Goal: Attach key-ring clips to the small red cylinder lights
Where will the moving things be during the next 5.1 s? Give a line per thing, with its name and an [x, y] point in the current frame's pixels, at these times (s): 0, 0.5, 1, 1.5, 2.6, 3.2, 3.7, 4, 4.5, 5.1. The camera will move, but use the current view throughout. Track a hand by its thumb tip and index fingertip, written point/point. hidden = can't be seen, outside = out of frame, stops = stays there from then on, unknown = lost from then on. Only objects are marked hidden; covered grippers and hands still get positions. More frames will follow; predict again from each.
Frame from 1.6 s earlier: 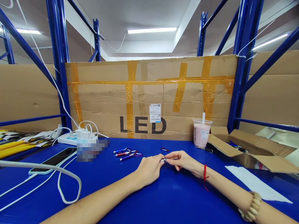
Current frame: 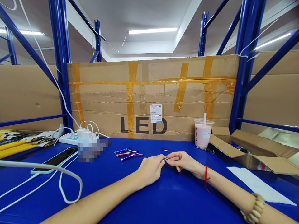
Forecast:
tiny round silver part: [167, 159] [167, 160] [167, 160] [167, 160] [166, 163] [163, 162] [164, 161] [164, 163] [165, 165] [164, 167]
left hand: [163, 162]/[165, 162] [163, 162]/[166, 162] [163, 162]/[166, 162] [163, 163]/[165, 161] [163, 161]/[164, 160] [160, 158]/[161, 157] stops
right hand: [167, 161]/[166, 159] [166, 162]/[166, 160] [166, 162]/[167, 160] [167, 162]/[167, 161] [165, 165]/[166, 165] [166, 164]/[165, 164] [167, 164]/[162, 158] [167, 165]/[163, 162] [166, 167]/[164, 165] [166, 170]/[164, 166]

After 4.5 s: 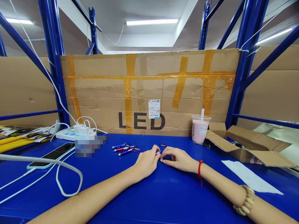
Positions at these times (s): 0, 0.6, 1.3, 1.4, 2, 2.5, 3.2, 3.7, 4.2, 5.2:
small cylinder light with metal end: [158, 152] [157, 153] [158, 152] [158, 152] [158, 152] [158, 152] [160, 150] [161, 153] [163, 155] [163, 155]
tiny round silver part: [162, 159] [161, 161] [163, 164] [163, 162] [166, 156] [165, 151] [165, 144] [164, 152] [166, 155] [165, 156]
left hand: [158, 154]/[159, 152] [158, 155]/[159, 152] [158, 154]/[159, 152] [158, 154]/[159, 152] [159, 155]/[159, 152] [159, 154]/[160, 152] [161, 153]/[162, 151] [161, 155]/[162, 154] [163, 158]/[163, 157] [161, 157]/[167, 155]
right hand: [163, 161]/[161, 160] [163, 164]/[161, 160] [163, 165]/[164, 162] [163, 164]/[164, 161] [164, 156]/[167, 156] [165, 153]/[165, 152] [167, 145]/[166, 142] [165, 150]/[164, 144] [168, 154]/[164, 146] [167, 154]/[164, 147]

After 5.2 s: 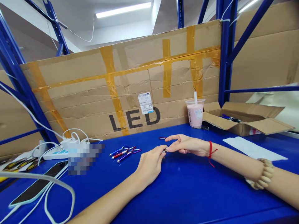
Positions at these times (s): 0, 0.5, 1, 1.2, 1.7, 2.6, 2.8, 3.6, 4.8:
right hand: [167, 149]/[164, 141] [166, 148]/[164, 142] [166, 148]/[165, 144] [165, 148]/[165, 145] [167, 133]/[177, 140] [167, 134]/[180, 141] [168, 132]/[182, 141] [167, 135]/[183, 147] [166, 144]/[161, 147]

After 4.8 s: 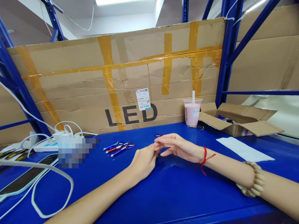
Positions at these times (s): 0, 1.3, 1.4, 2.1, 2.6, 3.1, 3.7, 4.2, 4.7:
left hand: [156, 151]/[162, 149] [155, 152]/[161, 154] [155, 152]/[161, 153] [155, 151]/[161, 154] [155, 151]/[159, 153] [154, 152]/[157, 154] [156, 151]/[160, 153] [157, 150]/[161, 153] [156, 148]/[156, 149]
right hand: [160, 140]/[155, 143] [158, 144]/[151, 146] [158, 144]/[152, 146] [157, 148]/[152, 147] [158, 149]/[153, 144] [157, 151]/[153, 146] [157, 147]/[152, 144] [157, 147]/[153, 145] [156, 145]/[156, 143]

